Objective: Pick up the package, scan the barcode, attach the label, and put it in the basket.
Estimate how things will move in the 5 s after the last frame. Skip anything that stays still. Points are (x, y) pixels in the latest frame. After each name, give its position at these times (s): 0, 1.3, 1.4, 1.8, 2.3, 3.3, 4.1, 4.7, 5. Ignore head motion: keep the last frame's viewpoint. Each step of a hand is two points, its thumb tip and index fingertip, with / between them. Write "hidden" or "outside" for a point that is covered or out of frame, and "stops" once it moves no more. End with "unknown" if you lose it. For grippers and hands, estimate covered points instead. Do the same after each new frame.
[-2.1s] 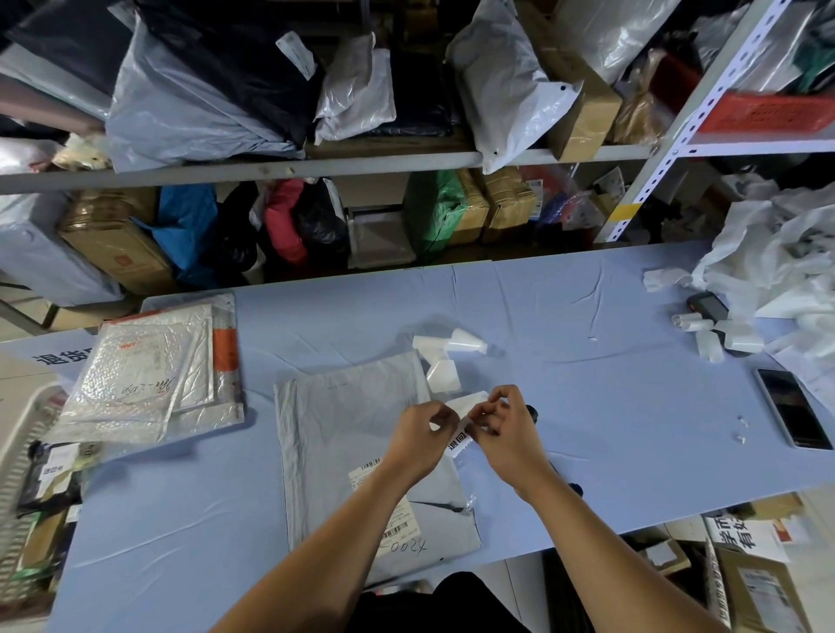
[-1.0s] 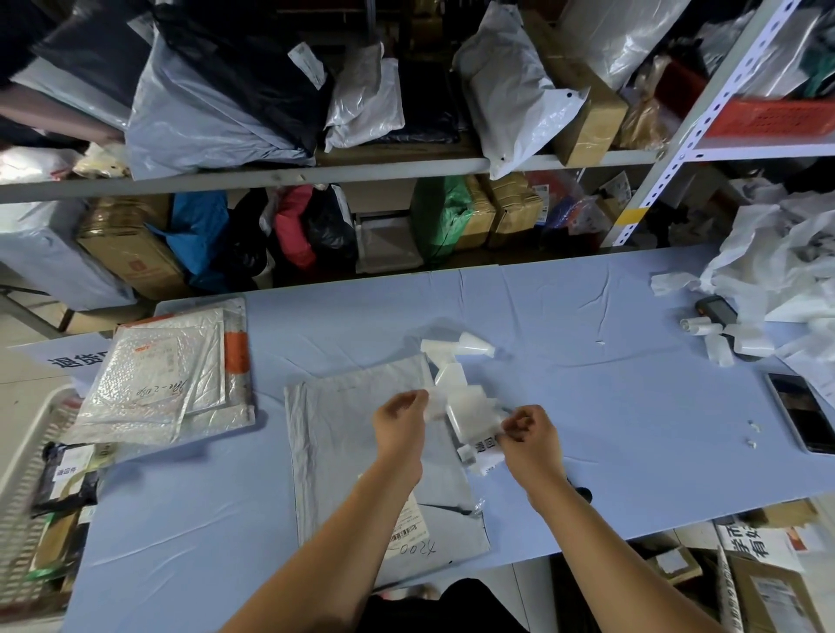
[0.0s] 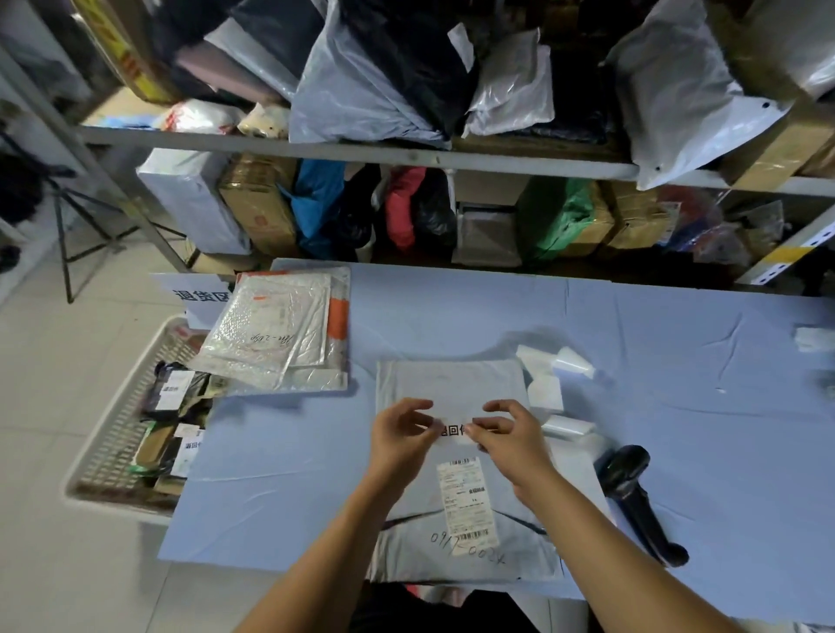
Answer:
large gray poly mailer: (459, 470) (456, 472) (457, 474) (396, 488) (174, 533) (88, 432) (149, 428) stops
small white return sticker: (451, 429) (451, 443) (447, 443) (384, 452) (181, 482) (107, 419) (153, 425) stops
left hand: (441, 426)/(434, 409) (388, 462)/(389, 451) (385, 464)/(384, 452) (313, 508)/(296, 488) (30, 588)/(11, 567) outside (92, 443)/(103, 419) (3, 414)/(28, 404) (65, 418)/(81, 400)
right hand: (466, 425)/(481, 409) (499, 458)/(518, 453) (501, 460)/(514, 458) (445, 461)/(458, 461) (218, 491)/(244, 479) (96, 426)/(131, 417) (151, 441)/(175, 429) (82, 459)/(101, 435) (175, 459)/(192, 429)

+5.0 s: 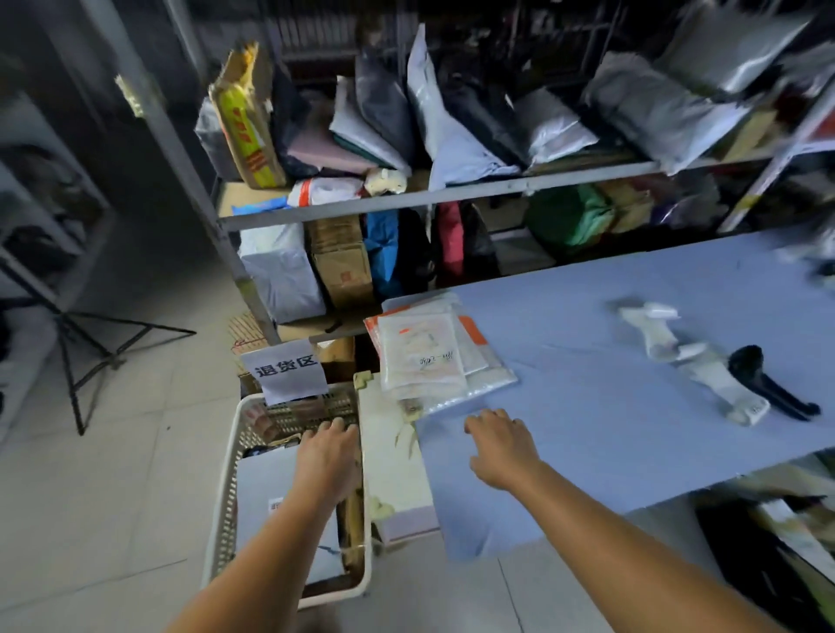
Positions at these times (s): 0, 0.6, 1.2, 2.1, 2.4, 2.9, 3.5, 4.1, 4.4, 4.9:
small white bubble mailer with red mark: (420, 350) (422, 355) (439, 359) (630, 399) (632, 400) (635, 398) (639, 395) (641, 390) (644, 389) (650, 387)
black handheld barcode scanner: (766, 381) (766, 381) (766, 381) (766, 381) (766, 381) (766, 374) (733, 347) (738, 341) (749, 333) (780, 346)
left hand: (356, 453)/(355, 436) (403, 376)/(392, 372) (434, 365)/(421, 366) (646, 420)/(622, 409) (644, 420)/(618, 408) (657, 411)/(616, 391) (656, 411)/(624, 402) (653, 406)/(630, 401) (654, 406)/(627, 399) (652, 406)/(614, 393)
right hand: (479, 448)/(469, 425) (460, 378)/(472, 361) (479, 359)/(481, 361) (688, 406)/(694, 402) (733, 367)/(728, 358) (770, 389)/(778, 367) (724, 352)/(728, 355) (720, 350)/(727, 356) (730, 344)/(727, 349) (767, 369)/(771, 358)

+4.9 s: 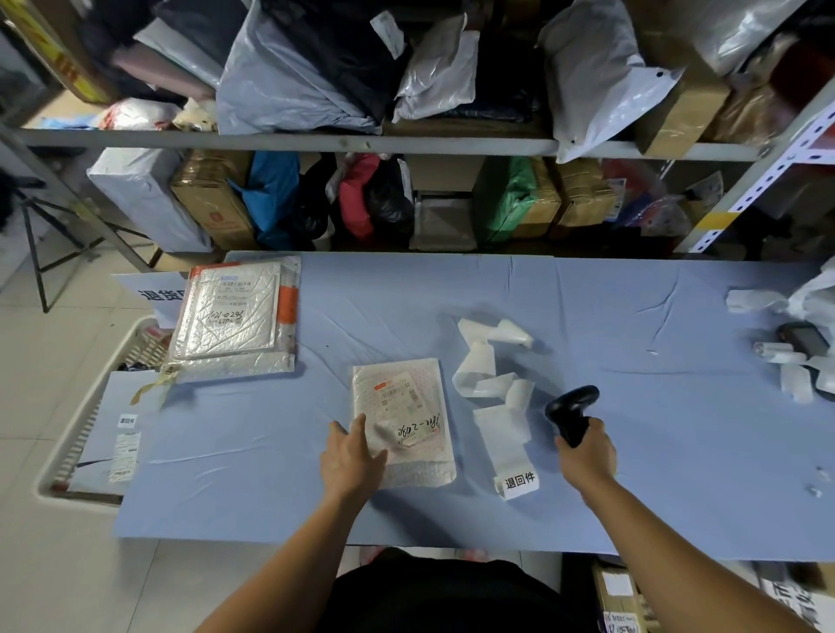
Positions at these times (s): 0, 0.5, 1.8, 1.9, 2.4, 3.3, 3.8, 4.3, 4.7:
black handheld barcode scanner: (573, 420) (575, 437) stops
small white return sticker: (518, 482) (518, 482) (478, 426) (479, 424) (470, 431) (419, 390) (429, 394) (393, 398) (385, 375)
left hand: (385, 444)/(362, 416) (405, 454)/(392, 423) (479, 436)/(481, 425) (476, 433)/(479, 426) (465, 417)/(460, 435) (421, 385)/(430, 397) (437, 404)/(432, 398) (386, 401)/(385, 397) (370, 369)/(368, 371)
right hand: (560, 441)/(580, 429) (538, 444)/(550, 444) (485, 425)/(493, 399) (480, 426)/(491, 396) (477, 425)/(484, 393) (509, 432)/(511, 407) (429, 382)/(447, 368) (402, 395)/(408, 378) (389, 373)/(400, 360)

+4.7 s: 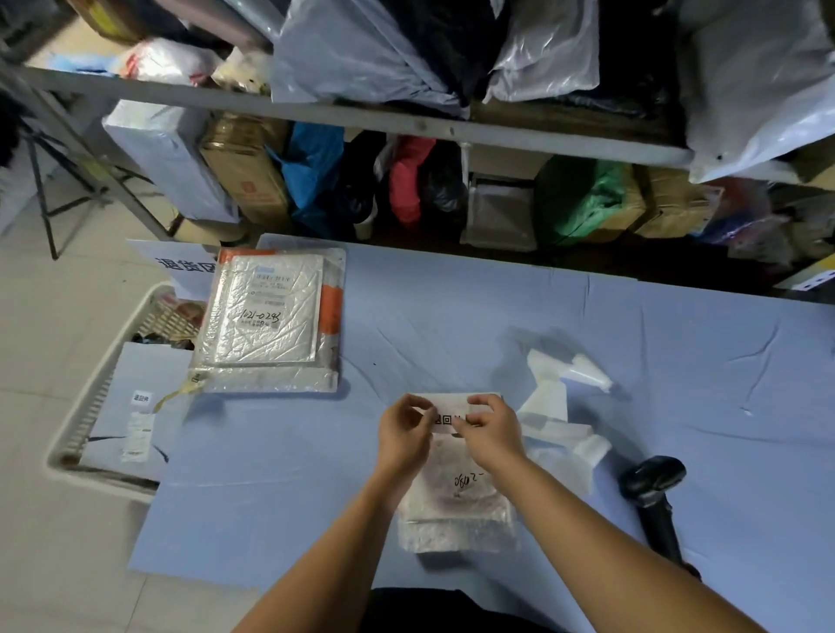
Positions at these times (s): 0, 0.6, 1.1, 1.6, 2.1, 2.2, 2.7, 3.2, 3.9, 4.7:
small white bubble mailer with red mark: (454, 472) (454, 472) (453, 473) (417, 499) (216, 572) (161, 580) outside (54, 428) (133, 411) (133, 411)
small white return sticker: (447, 419) (443, 422) (443, 421) (396, 439) (181, 501) (126, 509) outside (52, 391) (136, 388) (136, 388)
left hand: (431, 411)/(431, 415) (428, 410)/(430, 404) (410, 446)/(396, 433) (379, 504)/(374, 470) (157, 606)/(135, 554) (94, 616)/(73, 569) outside (3, 435)/(11, 412) (66, 423)/(82, 400) outside/(9, 365)
right hand: (454, 419)/(467, 403) (450, 409)/(450, 408) (472, 447)/(499, 436) (446, 487)/(446, 466) (241, 551)/(244, 509) (181, 561)/(190, 513) outside (55, 420)/(84, 395) (120, 419)/(149, 398) (100, 445)/(117, 410)

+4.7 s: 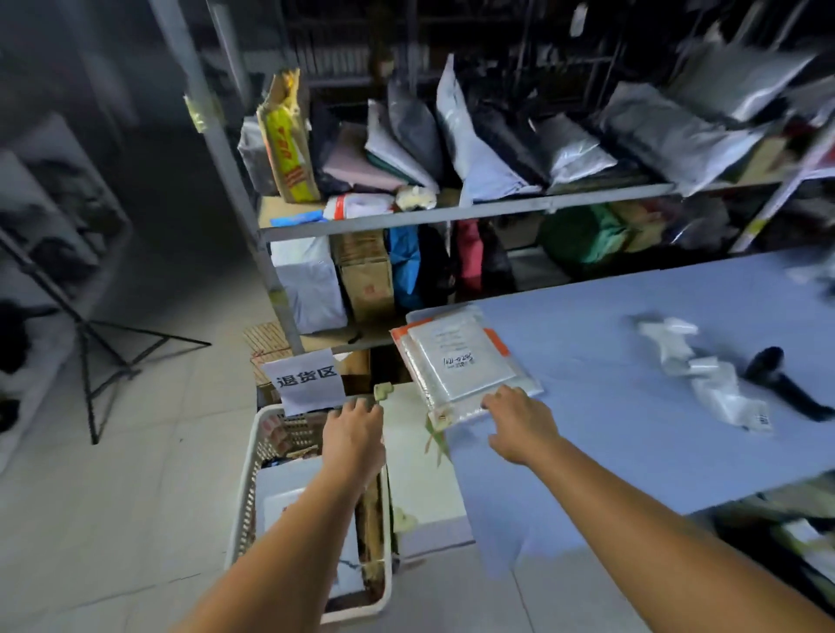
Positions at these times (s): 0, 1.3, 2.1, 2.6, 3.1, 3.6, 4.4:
pearly padded mailer marked 1021-0293: (458, 352) (462, 349) (655, 378) (670, 402) (675, 399) stops
black handheld barcode scanner: (783, 381) (783, 381) (783, 381) (788, 373) (769, 357) (769, 363) (796, 374)
left hand: (380, 436)/(379, 411) (462, 374)/(453, 365) (663, 412)/(651, 396) (687, 434)/(648, 417) (688, 432)/(640, 410) (683, 437)/(641, 414) (674, 436)/(646, 420)
right hand: (495, 428)/(485, 405) (500, 358)/(501, 349) (708, 393)/(703, 385) (788, 371)/(797, 361) (774, 357)/(774, 363) (762, 362)/(769, 375) (791, 388)/(797, 381)

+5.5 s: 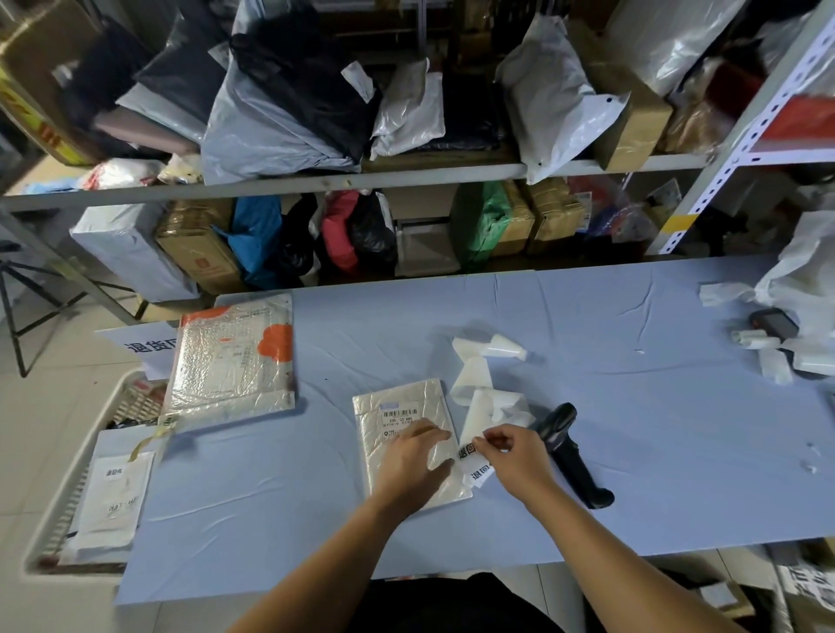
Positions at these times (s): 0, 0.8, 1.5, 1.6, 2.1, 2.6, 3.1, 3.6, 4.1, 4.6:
small white return sticker: (471, 452) (467, 445) (468, 441) (466, 440) (455, 437) (408, 415) (409, 433) (406, 464) (406, 482) (413, 486)
left hand: (450, 459)/(447, 435) (468, 437)/(468, 449) (462, 434)/(460, 443) (461, 436)/(458, 451) (439, 431)/(429, 448) (407, 412)/(401, 435) (413, 444)/(399, 428) (396, 465)/(390, 461) (387, 479)/(395, 469) (408, 493)/(405, 486)
right hand: (475, 440)/(481, 438) (474, 440)/(475, 422) (469, 437)/(471, 423) (469, 440)/(470, 424) (474, 444)/(467, 426) (499, 438)/(500, 432) (419, 424)/(436, 402) (416, 461)/(427, 441) (416, 472)/(415, 465) (421, 478)/(433, 465)

